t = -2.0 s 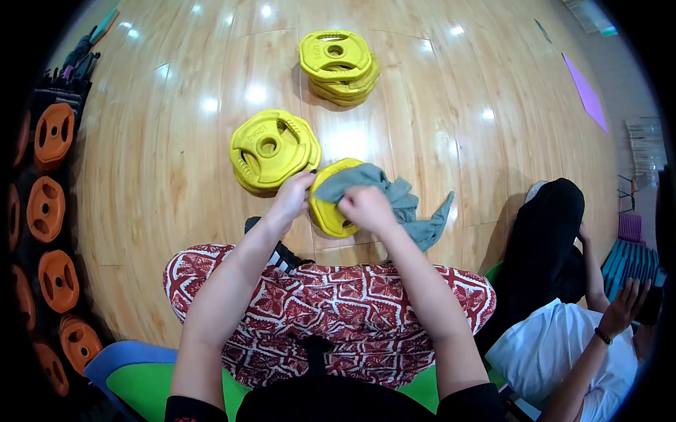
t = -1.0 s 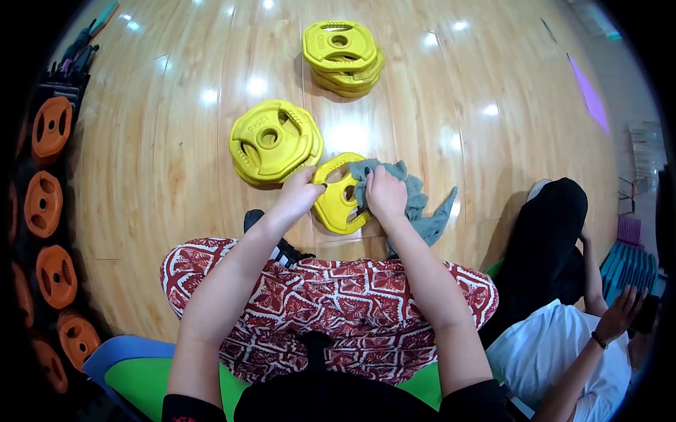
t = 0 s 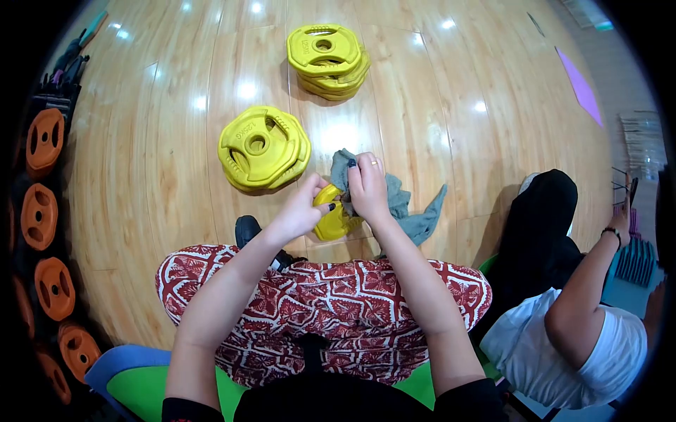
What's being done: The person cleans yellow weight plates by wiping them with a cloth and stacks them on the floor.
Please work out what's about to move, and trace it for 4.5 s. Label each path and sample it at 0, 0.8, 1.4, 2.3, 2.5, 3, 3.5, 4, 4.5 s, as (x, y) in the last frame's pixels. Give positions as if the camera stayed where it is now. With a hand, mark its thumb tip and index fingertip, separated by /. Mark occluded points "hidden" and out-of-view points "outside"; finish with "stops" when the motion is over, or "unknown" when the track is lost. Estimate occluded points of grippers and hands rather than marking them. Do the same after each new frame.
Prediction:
yellow weight plate: (336, 213) (333, 191) (325, 203) (348, 202) (343, 201) (336, 204) (345, 204) (350, 196) (330, 208)
left hand: (329, 207)/(328, 190) (330, 207)/(330, 182) (312, 218)/(328, 195) (312, 222)/(317, 213) (309, 224)/(314, 214) (317, 220)/(325, 210) (330, 224)/(332, 213) (324, 219)/(330, 212) (329, 214)/(337, 199)
right hand: (353, 167)/(356, 166) (349, 173)/(349, 168) (341, 175)/(337, 167) (390, 178)/(384, 185) (389, 170)/(384, 177) (351, 193)/(352, 188) (363, 181)/(363, 183) (379, 166)/(372, 179) (347, 192)/(344, 177)

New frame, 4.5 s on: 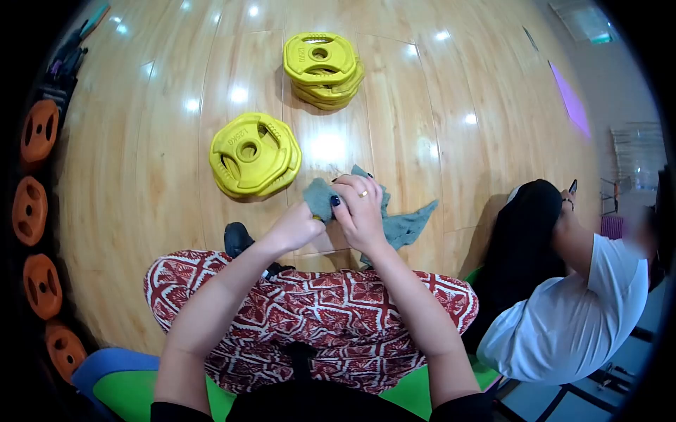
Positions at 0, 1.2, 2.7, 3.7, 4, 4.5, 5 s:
yellow weight plate: (320, 217) (322, 222) (314, 196) (311, 197) (323, 198) (320, 196) (311, 198)
left hand: (319, 224)/(327, 209) (300, 227)/(298, 213) (303, 206)/(296, 175) (301, 197)/(299, 175) (321, 207)/(318, 177) (315, 204)/(314, 172) (301, 193)/(301, 170)
right hand: (337, 202)/(335, 187) (400, 184)/(386, 181) (330, 228)/(319, 203) (329, 212)/(333, 207) (326, 219)/(325, 205) (318, 230)/(310, 217) (333, 221)/(327, 212)

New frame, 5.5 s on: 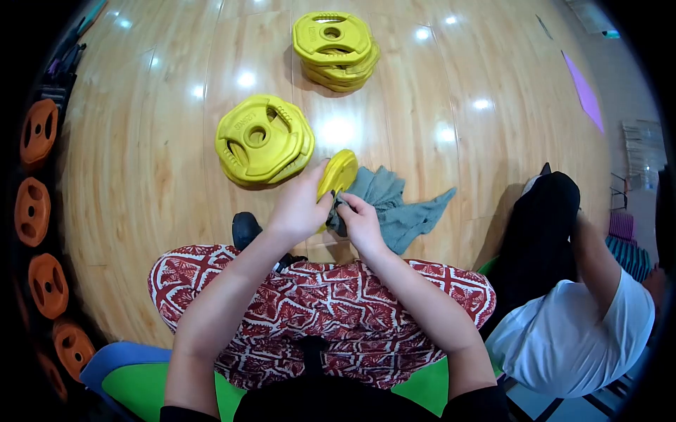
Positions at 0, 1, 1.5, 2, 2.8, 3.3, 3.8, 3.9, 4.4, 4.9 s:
yellow weight plate: (337, 181) (330, 173) (328, 173) (324, 177) (325, 186) (324, 179) (328, 179) stops
grey-green cloth: (388, 207) (361, 208) (361, 208) (390, 205) stops
left hand: (327, 191)/(323, 159) (325, 201)/(309, 156) (321, 200)/(305, 156) (314, 193)/(298, 156) (314, 183)/(305, 158) (312, 183)/(303, 156) (316, 185)/(308, 159) stops
right hand: (339, 205)/(332, 196) (349, 270)/(397, 207) (369, 231)/(402, 206) (349, 206)/(348, 191) (363, 187)/(371, 176) (350, 186)/(360, 173) (333, 222)/(336, 198) (335, 220)/(336, 194) (338, 220)/(337, 192) (338, 216)/(326, 199)

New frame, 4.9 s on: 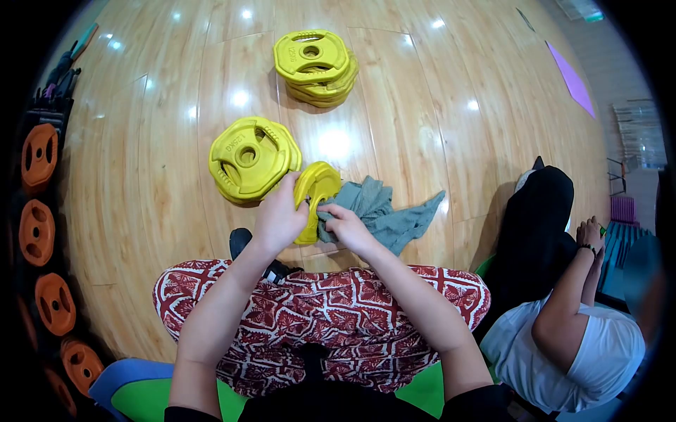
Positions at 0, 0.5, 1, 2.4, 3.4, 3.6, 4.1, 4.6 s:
yellow weight plate: (316, 195) (317, 193) (319, 194) (321, 198) (328, 213) (321, 215) (326, 209) (329, 216)
grey-green cloth: (378, 214) (378, 215) (376, 218) (372, 220) (370, 221) (371, 222) (363, 219) (377, 222)
left hand: (304, 200)/(296, 175) (301, 202)/(296, 175) (306, 203)/(301, 175) (311, 203)/(309, 175) (333, 224)/(324, 221) (324, 226)/(319, 220) (326, 225)/(319, 216) (335, 233)/(325, 221)
right hand: (328, 226)/(316, 212) (323, 228)/(317, 210) (326, 214)/(313, 203) (330, 217)/(315, 207) (343, 180)/(353, 179) (334, 197)/(349, 197) (350, 188)/(369, 162) (340, 187)/(351, 196)

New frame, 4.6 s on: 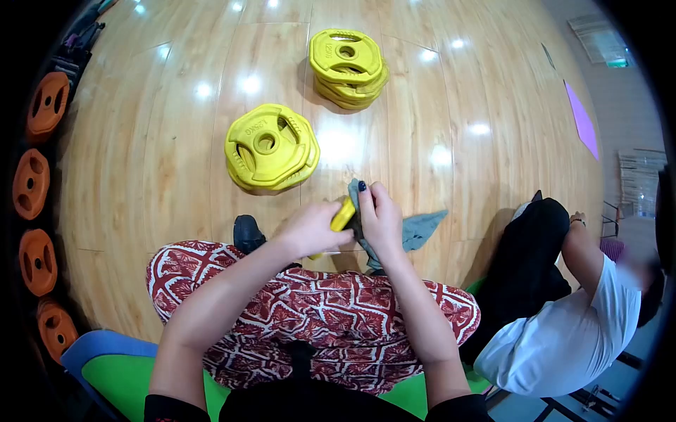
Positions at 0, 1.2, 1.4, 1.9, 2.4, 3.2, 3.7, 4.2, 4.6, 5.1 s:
yellow weight plate: (341, 216) (332, 221) (333, 215) (339, 216) (341, 216) (346, 218) (351, 214) (333, 212) (328, 218) (341, 214)
grey-green cloth: (389, 230) (385, 235) (376, 229) (376, 228) (374, 229) (400, 235) (405, 228) (400, 229) (415, 229) (402, 225)
left hand: (346, 234)/(336, 221) (353, 221)/(340, 223) (351, 216)/(327, 220) (355, 225)/(325, 224) (358, 223)/(330, 222) (349, 235)/(339, 220) (330, 228)/(340, 219) (338, 236)/(332, 208) (329, 234)/(330, 218) (329, 232)/(329, 210)
right hand: (358, 190)/(367, 201) (352, 213)/(365, 210) (381, 227)/(414, 199) (371, 217)/(394, 192) (360, 241)/(384, 203) (358, 191)/(350, 199) (458, 180)/(426, 179) (363, 206)/(365, 200) (385, 186)/(375, 160) (386, 183)/(376, 183)

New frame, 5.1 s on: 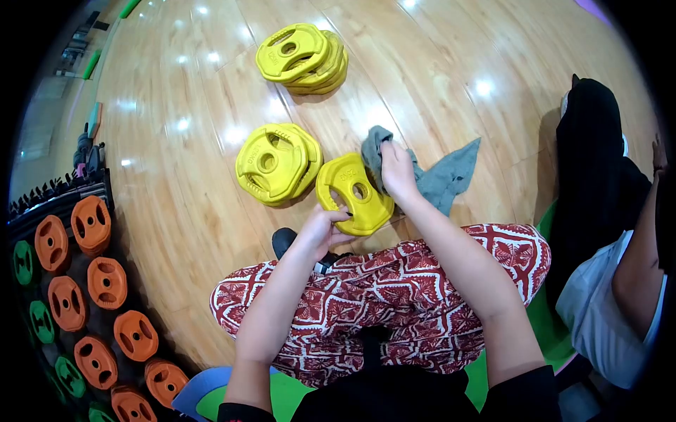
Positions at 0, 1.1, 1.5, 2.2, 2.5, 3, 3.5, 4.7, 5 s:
yellow weight plate: (356, 193) (356, 195) (358, 182) (359, 193) (361, 195) (363, 198) (350, 191) (351, 204) (341, 212)
grey-green cloth: (425, 177) (430, 173) (404, 174) (420, 161) (416, 177) (417, 179) (427, 173) (420, 176) (412, 173)
left hand: (349, 215)/(346, 194) (348, 212)/(350, 199) (348, 199)/(344, 184) (347, 211)/(335, 206) (361, 213)/(349, 208) (356, 217)/(347, 209) (352, 208)/(342, 204) (344, 225)/(331, 224) (354, 220)/(331, 219)
right hand: (384, 142)/(379, 147) (373, 167)/(374, 152) (331, 200)/(316, 183) (394, 133)/(388, 138) (348, 212)/(349, 189) (415, 136)/(425, 144) (366, 168)/(378, 163) (377, 142)/(386, 150) (342, 197)/(355, 192)

